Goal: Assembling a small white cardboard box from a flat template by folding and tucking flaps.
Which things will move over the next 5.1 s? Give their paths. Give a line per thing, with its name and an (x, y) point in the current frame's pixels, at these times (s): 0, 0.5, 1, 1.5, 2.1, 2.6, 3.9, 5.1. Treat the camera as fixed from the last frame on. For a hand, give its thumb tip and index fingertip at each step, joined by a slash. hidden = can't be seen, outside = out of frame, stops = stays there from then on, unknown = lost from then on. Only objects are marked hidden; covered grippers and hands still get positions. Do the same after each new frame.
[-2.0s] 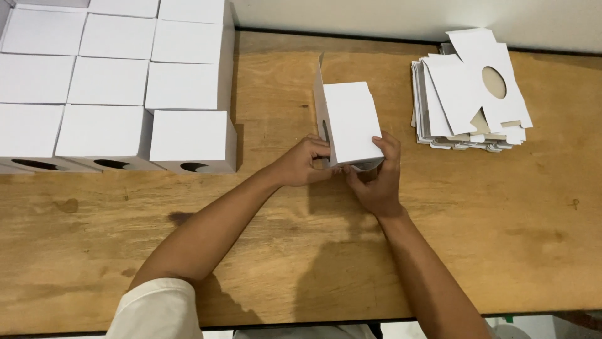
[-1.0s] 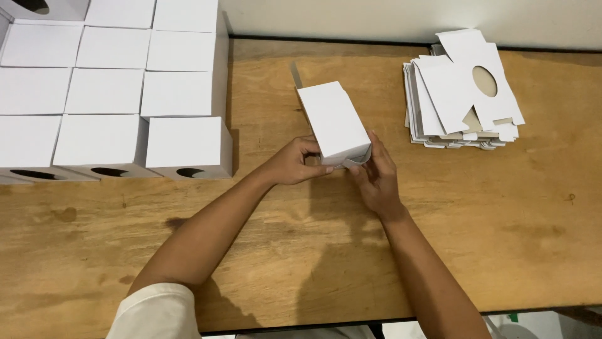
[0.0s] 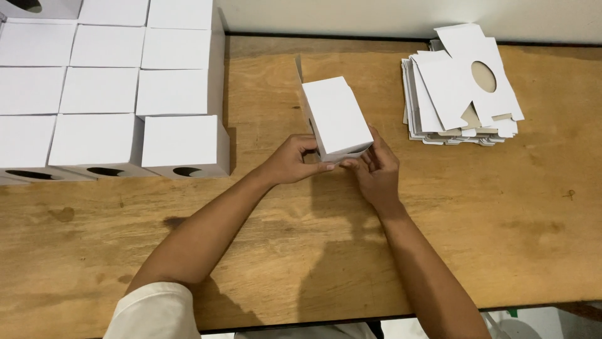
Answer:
small white cardboard box: (337, 119) (338, 119) (337, 119) (338, 118) (341, 111) (343, 116) (342, 128) (337, 131)
left hand: (337, 167)/(342, 155) (339, 165)/(339, 151) (335, 168)/(326, 163) (335, 165)/(326, 162) (331, 155)/(331, 134) (333, 137)/(336, 150) (337, 154)/(338, 149) (338, 158)/(339, 154)
right hand: (345, 160)/(368, 126) (351, 155)/(369, 127) (346, 154)/(364, 126) (345, 154)/(364, 126) (356, 151)/(362, 134) (359, 148)/(370, 132) (355, 153)/(353, 149) (355, 153)/(356, 153)

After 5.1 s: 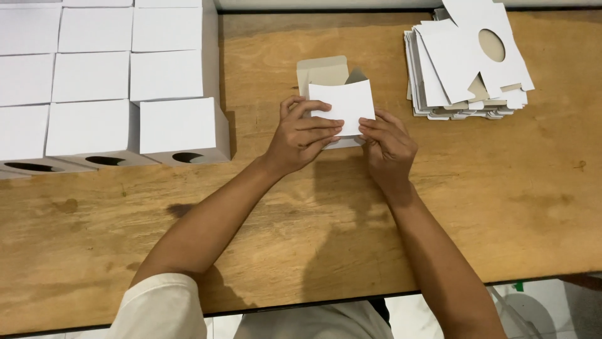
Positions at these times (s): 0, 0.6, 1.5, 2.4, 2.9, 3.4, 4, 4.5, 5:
small white cardboard box: (339, 108) (331, 99) (347, 98) (349, 96) (336, 101) (350, 99) (335, 86) (254, 41) (222, 31)
left hand: (340, 136)/(341, 132) (319, 113)/(318, 93) (318, 124)/(313, 115) (339, 156)/(322, 112) (318, 125)/(317, 115) (338, 136)/(339, 123) (330, 118)/(328, 115) (262, 73)/(259, 73) (240, 78)/(238, 75)
right hand: (358, 131)/(359, 130) (362, 131)/(364, 103) (348, 144)/(377, 96) (359, 142)/(385, 112) (356, 140)/(377, 117) (346, 138)/(352, 119) (350, 115)/(342, 106) (284, 64)/(261, 55) unknown

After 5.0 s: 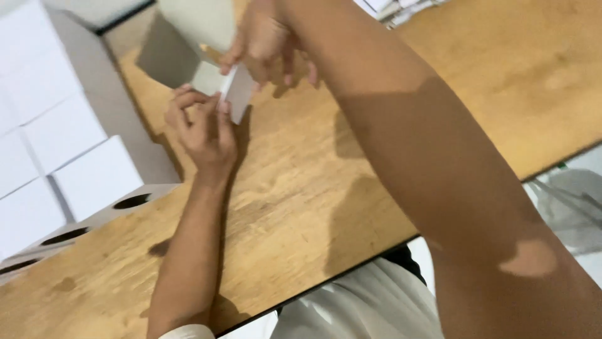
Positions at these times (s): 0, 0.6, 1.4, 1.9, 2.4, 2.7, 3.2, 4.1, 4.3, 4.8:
small white cardboard box: (202, 64) (311, 111) (321, 135) (316, 139) (317, 137) (316, 138) (315, 138) (318, 140) (319, 146) (323, 153)
left hand: (225, 102)/(223, 99) (303, 146)/(301, 142) (320, 174)/(318, 160) (324, 182)/(318, 168) (323, 183)/(317, 180) (323, 179)/(316, 183) (325, 181)/(316, 182) (321, 186)/(314, 176) (308, 187)/(299, 170) (288, 177)/(300, 163)

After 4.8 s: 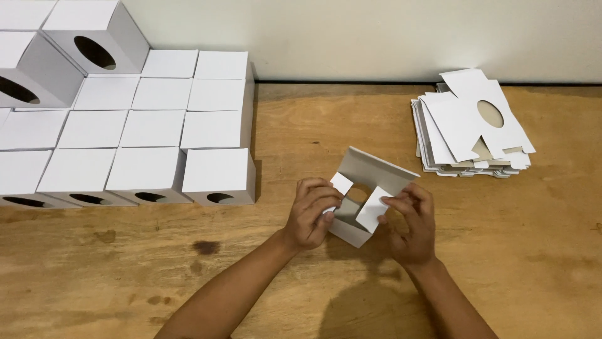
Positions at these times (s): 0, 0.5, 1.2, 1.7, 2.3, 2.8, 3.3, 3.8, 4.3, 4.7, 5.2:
small white cardboard box: (362, 200) (353, 185) (353, 190) (355, 189) (359, 188) stops
left hand: (331, 214)/(341, 204) (337, 204)/(322, 174) (352, 221)/(332, 189) (351, 223)/(331, 189) (349, 226)/(339, 189) (353, 232)/(348, 210) (354, 233)/(347, 215) stops
right hand: (381, 216)/(385, 199) (369, 216)/(370, 205) (368, 222)/(376, 202) (365, 217)/(363, 205) (372, 218)/(369, 215) (361, 219)/(363, 218) (353, 222)/(354, 219) (366, 216)/(367, 212) (373, 216)/(372, 214) (385, 215)/(385, 213) (387, 211)/(387, 213)

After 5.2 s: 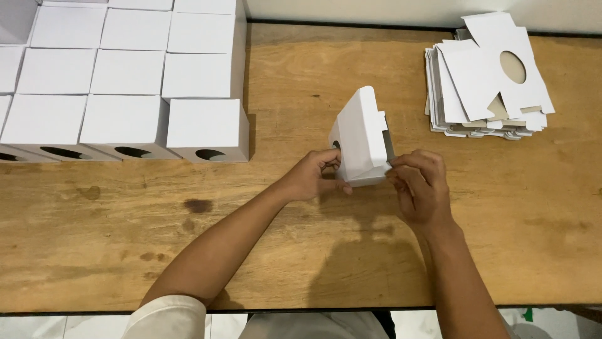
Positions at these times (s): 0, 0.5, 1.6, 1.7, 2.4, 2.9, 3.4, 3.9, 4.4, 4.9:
small white cardboard box: (361, 143) (360, 141) (362, 146) (362, 147) (353, 155) (347, 156) (351, 169) (353, 165) (361, 160) (365, 160)
left hand: (354, 191)/(350, 178) (355, 191)/(356, 180) (336, 149)/(340, 156) (331, 144)/(333, 151) (326, 147)/(324, 123) (329, 155)/(337, 127) (331, 163)/(343, 129) (330, 162)/(342, 131) (357, 191)/(358, 158) (359, 201)/(359, 161)
right hand: (390, 173)/(389, 175) (361, 182)/(372, 165) (360, 183)/(374, 162) (359, 184)/(373, 163) (372, 188)/(386, 168) (371, 193)/(366, 164) (363, 193)/(375, 167) (369, 188)/(364, 160) (371, 182)/(371, 174) (372, 182)/(350, 186)

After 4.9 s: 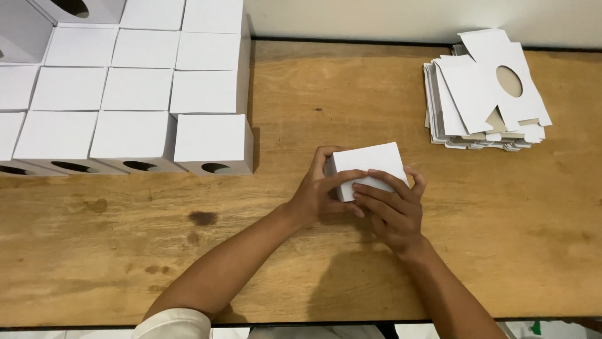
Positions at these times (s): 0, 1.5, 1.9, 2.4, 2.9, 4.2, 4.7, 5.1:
small white cardboard box: (368, 173) (362, 172) (363, 171) (359, 170) stops
left hand: (362, 213)/(362, 174) (361, 205)/(354, 168) (357, 197)/(353, 165) (331, 163)/(339, 146) (353, 199)/(349, 162) (321, 180)/(340, 155) (321, 164)/(335, 148) (342, 191)/(338, 142)
right hand: (375, 195)/(353, 198) (390, 183)/(389, 183) (391, 185)/(393, 182) (371, 206)/(372, 199) (365, 199)/(359, 200) (370, 194)/(370, 176) (374, 192)/(375, 177) (378, 188)/(377, 176)

